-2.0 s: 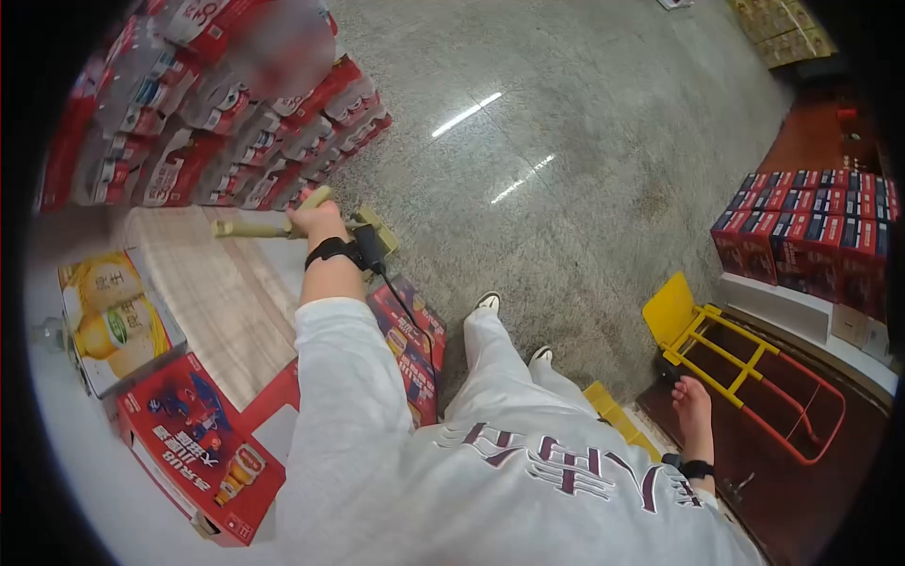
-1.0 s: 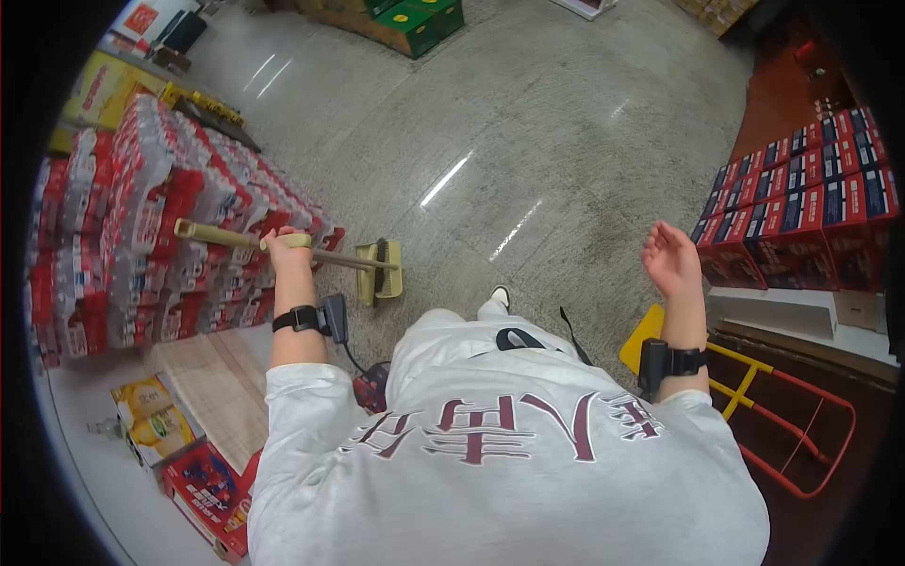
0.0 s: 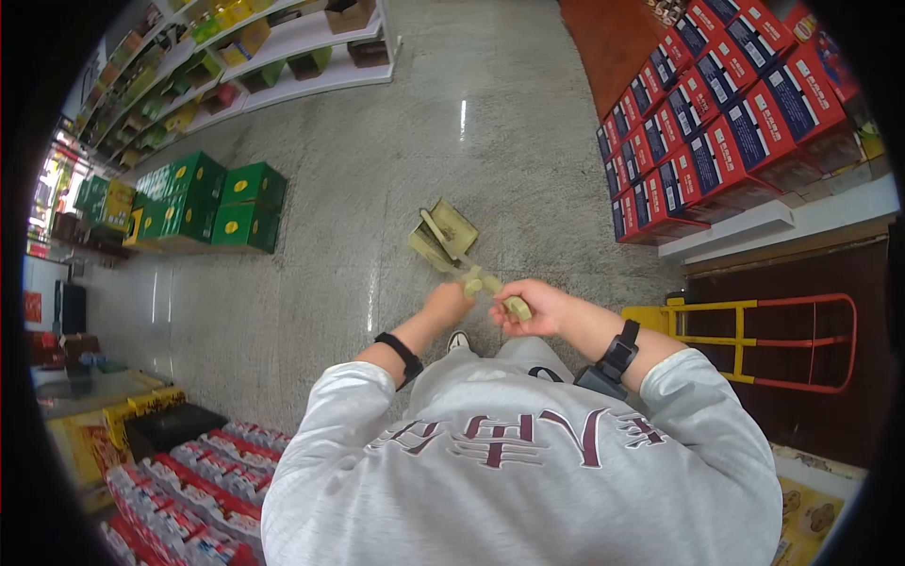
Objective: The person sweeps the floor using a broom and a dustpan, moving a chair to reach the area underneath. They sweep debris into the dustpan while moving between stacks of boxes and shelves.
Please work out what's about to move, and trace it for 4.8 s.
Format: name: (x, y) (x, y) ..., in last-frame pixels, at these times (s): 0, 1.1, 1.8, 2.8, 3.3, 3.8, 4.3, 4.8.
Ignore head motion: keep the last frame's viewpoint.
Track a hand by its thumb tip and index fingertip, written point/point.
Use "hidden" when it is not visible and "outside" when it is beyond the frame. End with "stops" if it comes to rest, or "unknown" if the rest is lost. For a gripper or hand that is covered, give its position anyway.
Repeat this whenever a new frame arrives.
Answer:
pale green long-handled dustpan: (445, 233) (519, 94) (507, 56) (499, 54) (497, 59) (495, 58) (444, 57) (399, 60)
pale green broom: (464, 267) (583, 107) (600, 140) (534, 73) (533, 78) (564, 67) (549, 55) (462, 51)
left hand: (471, 299)/(463, 292) (494, 114)/(490, 114) (482, 53)/(480, 56) (482, 50)/(480, 54) (483, 55)/(480, 58) (459, 58)/(454, 60) (406, 57)/(398, 59) (362, 69)/(358, 72)
right hand: (495, 289)/(493, 301) (624, 143)/(619, 146) (604, 167)/(603, 168) (569, 92)/(567, 94) (566, 96)/(565, 98) (605, 89)/(603, 91) (570, 70)/(572, 69) (481, 62)/(483, 62)

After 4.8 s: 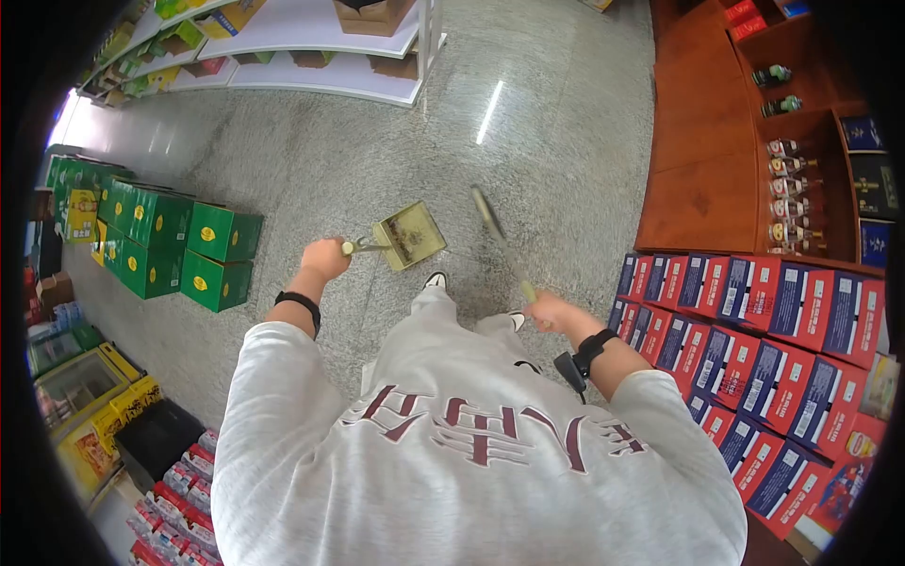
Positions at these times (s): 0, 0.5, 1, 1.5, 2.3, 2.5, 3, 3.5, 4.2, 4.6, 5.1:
pale green long-handled dustpan: (407, 236) (382, 234) (393, 229) (442, 224) (627, 173) (631, 158) (620, 122) (615, 117) (614, 117) (590, 99) (537, 78)
pale green broom: (509, 258) (463, 246) (466, 237) (534, 230) (679, 242) (676, 230) (646, 179) (638, 169) (643, 173) (662, 159) (621, 144)
left hand: (345, 254)/(340, 250) (344, 255)/(342, 252) (346, 254)/(343, 251) (354, 251)/(347, 244) (595, 147)/(588, 143) (610, 134)/(603, 132) (605, 109)/(598, 110) (599, 109)/(593, 110) (600, 108)/(595, 110) (554, 85)/(549, 84) (499, 68)/(495, 69)
right hand: (525, 311)/(528, 305) (507, 308)/(503, 297) (529, 298)/(521, 275) (616, 317)/(603, 303) (678, 290)/(675, 285) (673, 270)/(674, 265) (674, 236)/(667, 230) (663, 219)/(654, 214) (671, 227)/(664, 222) (682, 218)/(679, 222) (646, 185)/(640, 184)

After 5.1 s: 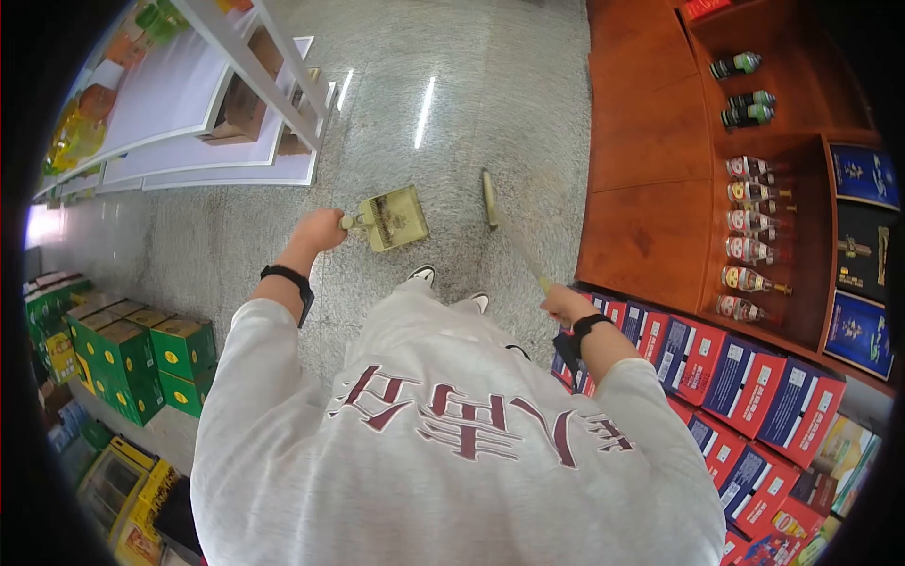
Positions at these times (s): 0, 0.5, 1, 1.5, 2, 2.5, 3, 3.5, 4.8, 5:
pale green long-handled dustpan: (392, 219) (379, 218) (375, 219) (392, 216) (410, 196) (335, 196) (280, 197) (274, 198) (380, 148) (446, 114)
pale green broom: (519, 249) (471, 246) (455, 242) (465, 237) (528, 202) (452, 106) (372, 146) (367, 144) (523, 117) (594, 121)
left hand: (341, 230)/(339, 226) (337, 220)/(335, 217) (338, 222)/(337, 218) (339, 221)/(336, 218) (339, 235)/(333, 235) (295, 247)/(290, 247) (263, 235)/(264, 239) (265, 234)/(265, 239) (318, 195)/(307, 193) (388, 130)/(374, 129)
right hand: (547, 304)/(542, 298) (536, 307)/(542, 311) (521, 294)/(520, 293) (519, 282)/(517, 281) (601, 258)/(600, 256) (505, 127)/(507, 127) (440, 163)/(436, 158) (441, 154)/(440, 152) (597, 176)/(595, 176) (627, 182)/(624, 185)

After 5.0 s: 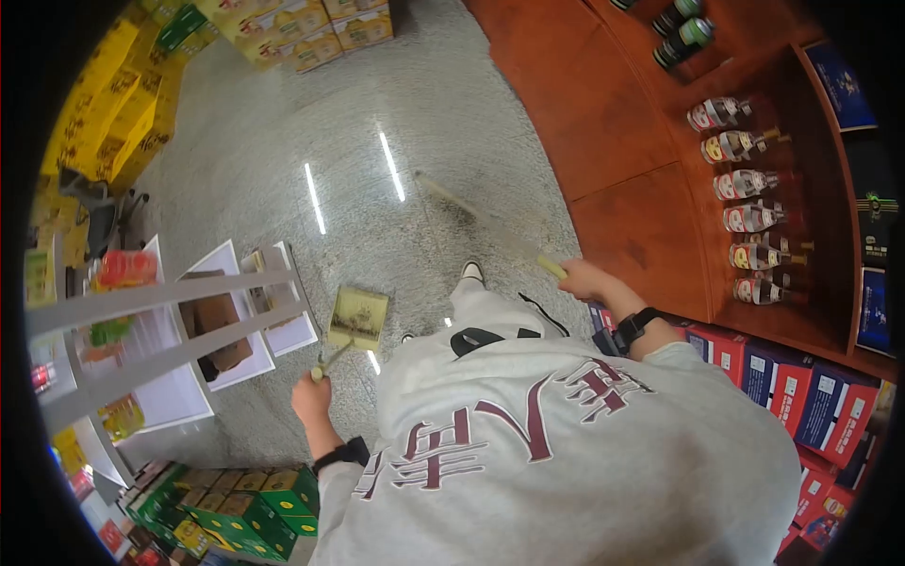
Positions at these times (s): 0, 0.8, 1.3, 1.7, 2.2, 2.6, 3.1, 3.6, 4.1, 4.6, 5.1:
pale green long-handled dustpan: (358, 318) (435, 150) (410, 131) (397, 131) (398, 130) (371, 141) (314, 169) (302, 171) (296, 178) (313, 172) (306, 181)
pale green broom: (495, 228) (560, 171) (488, 161) (456, 172) (476, 177) (463, 163) (414, 158) (366, 164) (362, 174) (363, 163) (354, 90)
left hand: (323, 380)/(315, 380) (389, 151)/(388, 152) (380, 135)/(380, 135) (377, 137)/(377, 139) (380, 135)/(380, 137) (328, 156)/(328, 157) (272, 192)/(273, 190) (267, 188)/(270, 188) (268, 190)/(270, 190) (270, 193)/(270, 193) (285, 256)/(282, 264)
right hand: (561, 285)/(560, 285) (565, 218)/(560, 218) (542, 206)/(539, 206) (499, 215)/(496, 214) (502, 228)/(506, 227) (521, 213)/(518, 213) (440, 194)/(443, 197) (413, 190)/(417, 196) (418, 189)/(422, 193) (436, 160)/(436, 165) (432, 97)/(427, 95)

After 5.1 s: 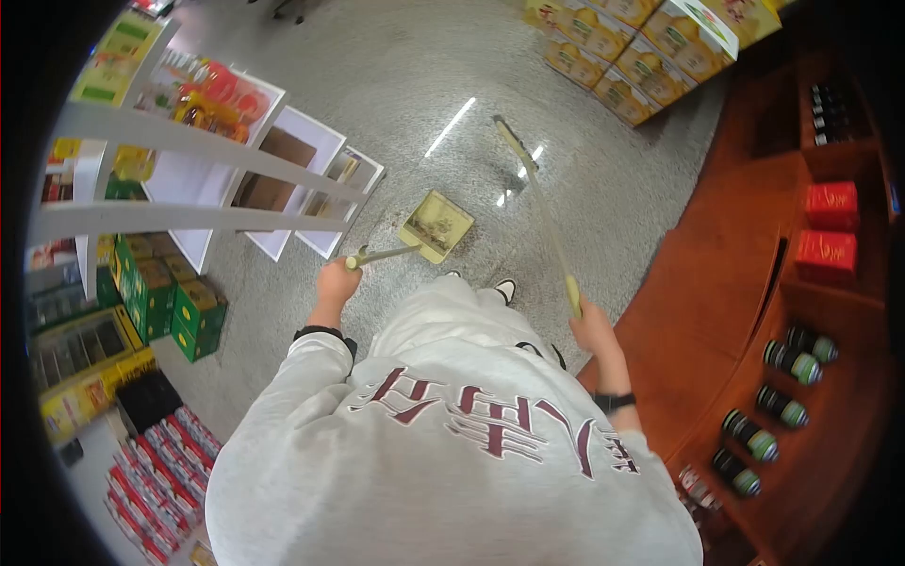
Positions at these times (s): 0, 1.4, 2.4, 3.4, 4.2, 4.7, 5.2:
pale green long-handled dustpan: (434, 228) (327, 201) (436, 206) (656, 208) (642, 151) (643, 144) (636, 137)
pale green broom: (549, 219) (398, 199) (544, 252) (684, 311) (682, 226) (666, 213) (652, 197)
left hand: (358, 270)/(350, 268) (308, 229)/(311, 228) (341, 221)/(334, 216) (631, 156)/(625, 151) (621, 130)/(616, 130) stops
right hand: (578, 316)/(578, 303) (449, 227)/(445, 217) (606, 332)/(604, 307) (659, 335)/(659, 338) (677, 272)/(678, 273) (677, 278)/(675, 275) (654, 248)/(655, 249)

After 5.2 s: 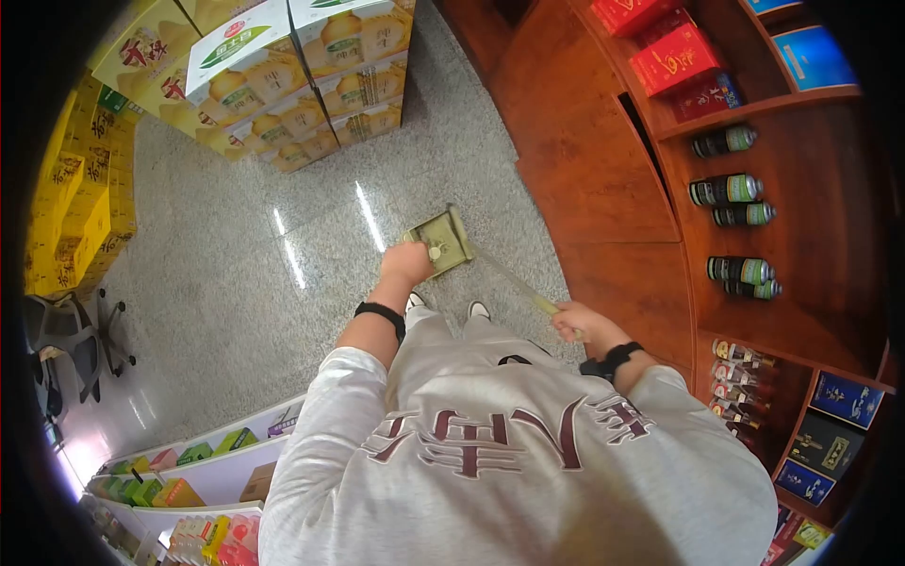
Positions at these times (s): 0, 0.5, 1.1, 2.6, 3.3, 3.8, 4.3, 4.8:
pale green long-handled dustpan: (438, 245) (424, 235) (439, 143) (391, 133) (308, 186) (293, 254) (298, 264) (295, 284)
pale green broom: (506, 275) (531, 232) (534, 131) (468, 145) (430, 142) (365, 146) (333, 156) (316, 207)
left hand: (424, 263)/(420, 259) (386, 266)/(380, 263) (396, 175)/(391, 173) (372, 155)/(370, 154) (300, 263)/(299, 264) (295, 311)/(295, 308) (302, 315)/(302, 313) (303, 315)/(302, 315)
right hand: (551, 322)/(553, 321) (570, 292)/(571, 289) (555, 169)/(556, 170) (533, 181)/(524, 177) (540, 142)/(530, 141) (425, 130)/(426, 129) (388, 108)/(388, 114) (371, 125)/(365, 131)

